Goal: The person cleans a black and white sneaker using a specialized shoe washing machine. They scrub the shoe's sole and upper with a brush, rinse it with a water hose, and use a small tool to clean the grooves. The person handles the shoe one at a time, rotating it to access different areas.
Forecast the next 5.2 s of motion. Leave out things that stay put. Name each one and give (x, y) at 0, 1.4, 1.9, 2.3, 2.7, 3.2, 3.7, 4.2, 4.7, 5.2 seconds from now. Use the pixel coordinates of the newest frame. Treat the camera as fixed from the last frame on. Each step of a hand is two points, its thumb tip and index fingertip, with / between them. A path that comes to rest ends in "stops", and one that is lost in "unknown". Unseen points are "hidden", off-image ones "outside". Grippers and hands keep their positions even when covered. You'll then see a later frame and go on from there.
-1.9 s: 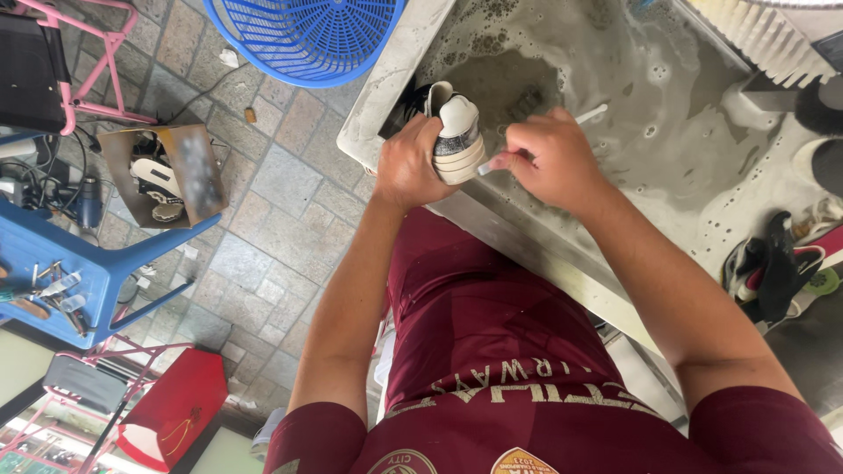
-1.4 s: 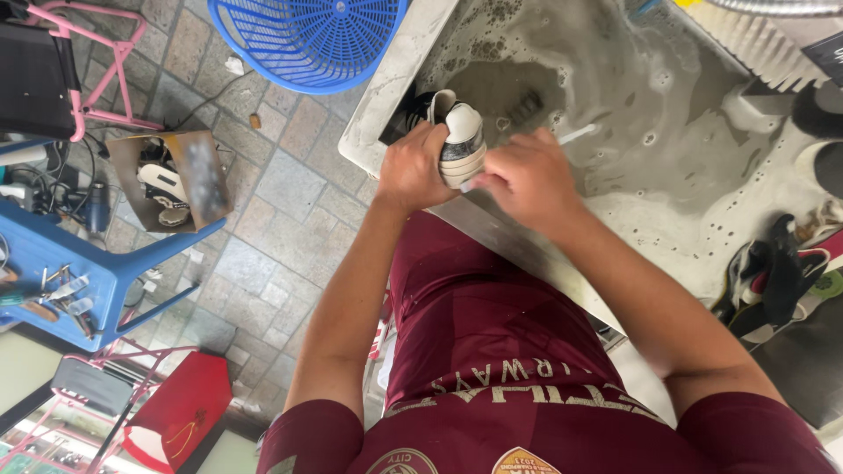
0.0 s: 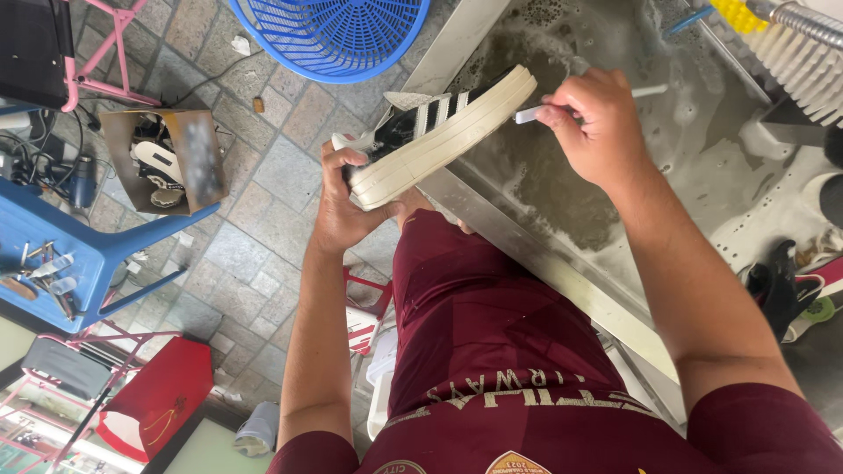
black and white sneaker: (439, 137) (444, 123) (435, 132) (448, 132) (457, 133) (471, 114) (463, 100) (452, 79) (442, 57) (449, 58)
small white toothbrush-style brush: (590, 103) (467, 165) (560, 97) (489, 162) (501, 164) (533, 162) (490, 174) (483, 157) (475, 135) (480, 132)
left hand: (405, 204)/(361, 154) (429, 194)/(407, 138) (420, 204)/(397, 150) (422, 208)/(395, 161) (426, 205)/(407, 161) (451, 201)/(414, 162) (429, 165)/(386, 148) (412, 136)/(384, 118) (419, 139)/(382, 92) (427, 142)/(383, 80)
right hand: (539, 107)/(560, 113) (421, 193)/(437, 187) (504, 112)/(517, 125) (447, 181)/(460, 179) (457, 182)/(470, 183) (501, 151)/(505, 147) (456, 163)/(450, 151) (445, 144)/(445, 135) (435, 130)/(436, 114) (434, 127)/(438, 109)

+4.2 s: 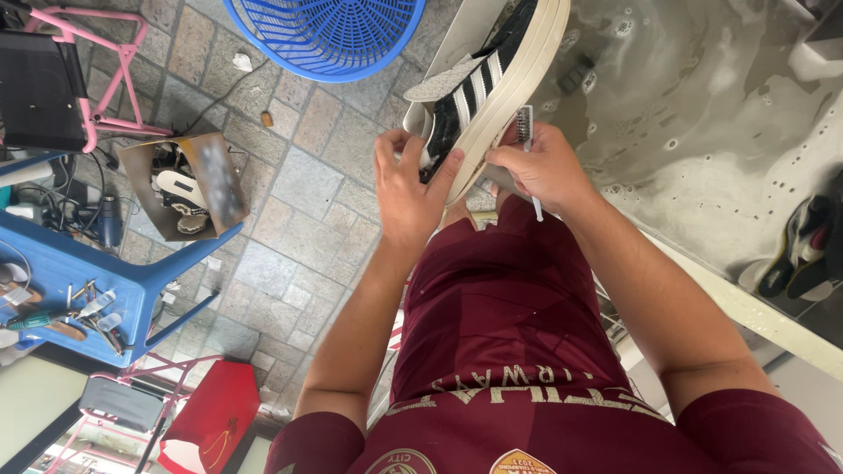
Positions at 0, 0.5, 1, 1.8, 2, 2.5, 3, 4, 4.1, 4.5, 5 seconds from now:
black and white sneaker: (490, 90) (477, 70) (484, 70) (480, 71) (473, 66) (473, 69) (475, 69) (473, 64) (472, 64) (473, 58) (469, 55)
small white toothbrush-style brush: (531, 161) (520, 140) (526, 137) (513, 137) (513, 131) (511, 126) (514, 127) (512, 118) (509, 116) (509, 126) (568, 86)
left hand: (459, 154)/(428, 141) (464, 155)/(420, 116) (473, 157)/(419, 103) (464, 145)/(423, 114) (464, 135)/(425, 107) (453, 104)/(429, 127) (450, 98)/(432, 126) (456, 105)/(422, 137) stops
right hand: (490, 154)/(488, 146) (478, 143)/(478, 126) (478, 140)/(479, 122) (478, 135)/(476, 122) (476, 130)/(477, 121) (475, 126)/(478, 119) (475, 124)/(483, 119) (469, 123)/(476, 108) (467, 124)/(473, 107) (463, 135)/(475, 107) (534, 70)/(530, 62)

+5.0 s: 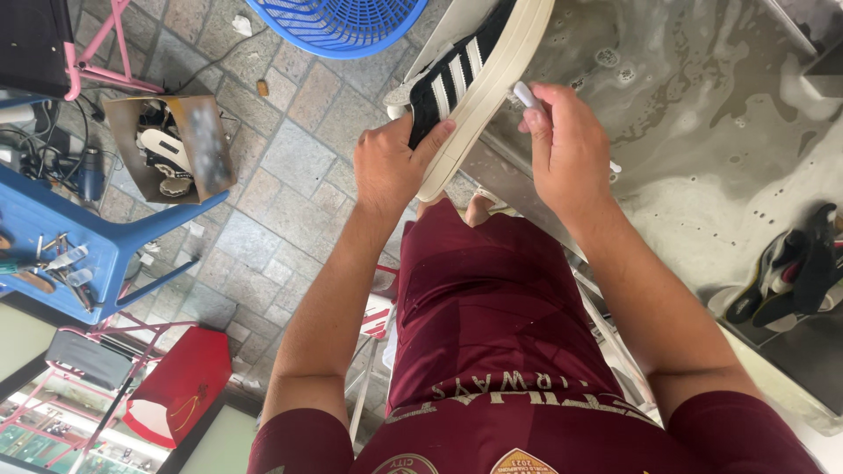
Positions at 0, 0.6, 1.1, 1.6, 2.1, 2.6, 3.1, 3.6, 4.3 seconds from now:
black and white sneaker: (472, 79) (470, 85) (467, 88) (491, 108) (514, 65) (488, 92) (487, 118) (535, 143) (608, 89)
small white toothbrush-style brush: (566, 129) (541, 153) (551, 139) (651, 115) (696, 268) hidden hidden hidden hidden
left hand: (454, 125)/(420, 151) (454, 130)/(420, 157) (448, 136)/(417, 160) (430, 145)/(436, 150) (443, 109)/(466, 91) (421, 155)/(449, 141) (439, 170)/(455, 164) (481, 188)/(495, 181) (466, 155)/(468, 131)
right hand: (534, 108)/(532, 98) (507, 144)/(496, 145) (521, 122)/(512, 122) (641, 115)/(652, 99) (693, 261)/(712, 257) outside (810, 188)/outside (593, 198)/(568, 141) (598, 155)/(644, 99)

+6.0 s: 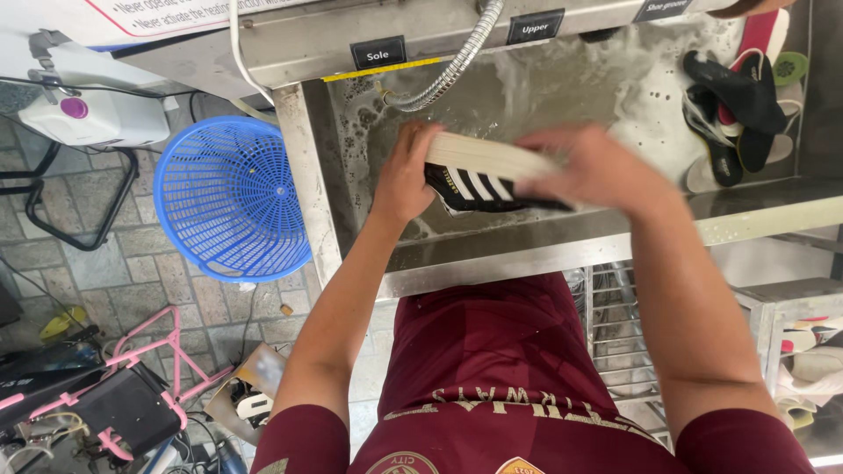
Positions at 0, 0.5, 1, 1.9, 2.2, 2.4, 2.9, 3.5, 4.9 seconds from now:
black and white sneaker: (490, 176) (446, 165) (481, 169) (456, 132) (459, 106) (457, 101) (468, 105) (473, 106) (476, 150)
left hand: (428, 176)/(437, 126) (400, 206)/(387, 180) (434, 213)/(443, 200) (447, 156)/(448, 128) (445, 98)/(451, 77) (433, 74)/(441, 63) (448, 110)/(456, 86) (448, 111)/(455, 83) (464, 186)/(463, 161)

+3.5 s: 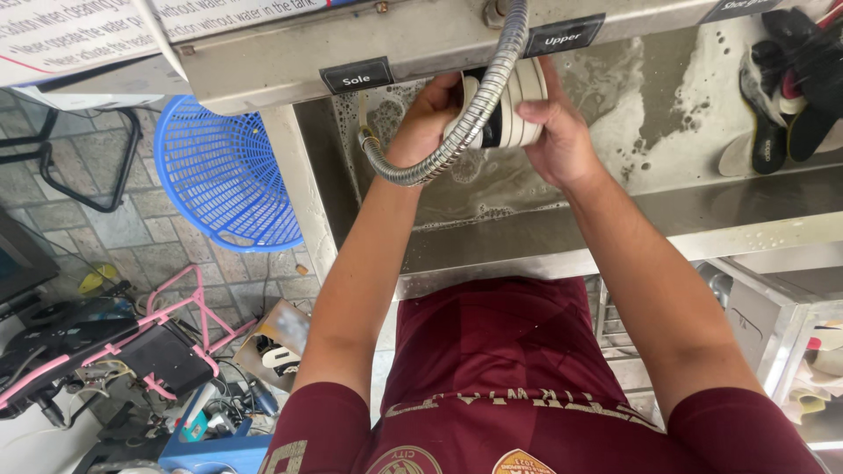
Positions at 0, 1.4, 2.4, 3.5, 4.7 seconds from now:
black and white sneaker: (501, 103) (502, 153) (502, 152) (505, 151) (500, 125)
left hand: (471, 107)/(481, 71) (486, 196)/(487, 162) (489, 151)/(491, 115) (515, 122)/(516, 113) (539, 113)/(496, 121)
right hand: (528, 110)/(522, 42) (510, 177)/(523, 120) (533, 90)/(504, 83) (521, 156)/(496, 108) (547, 85)/(479, 84)

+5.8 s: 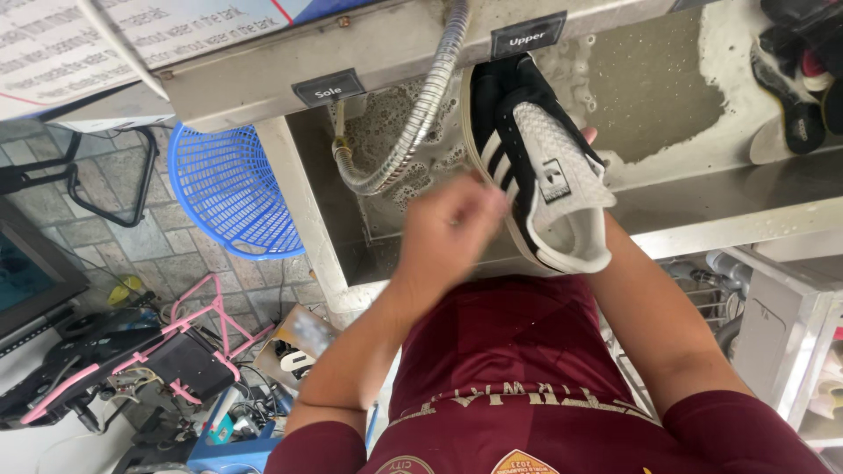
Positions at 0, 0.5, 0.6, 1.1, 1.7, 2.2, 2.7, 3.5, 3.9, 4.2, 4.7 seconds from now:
black and white sneaker: (535, 163) (525, 169) (519, 166) (476, 145) (505, 149) (515, 142) (490, 124) (501, 131) (476, 103) (473, 108) (469, 87)
left hand: (499, 202)/(495, 196) (452, 113)/(487, 110) (449, 91)/(482, 96) (426, 95)/(451, 90) (501, 115)/(459, 94) (471, 93)/(496, 94) (480, 79)/(488, 70) (499, 139)/(478, 97) (454, 74)/(462, 58) (454, 107)/(461, 63) (489, 114)/(477, 71)
right hand: (553, 113)/(481, 138) (573, 154)/(566, 145) (585, 165)/(578, 153) (514, 192)/(498, 179) (527, 156)/(523, 151) (526, 174)/(520, 166) (485, 71)/(485, 41) (485, 116)/(495, 54) (471, 30)/outside (468, 57)/(469, 26) (482, 56)/(480, 51)

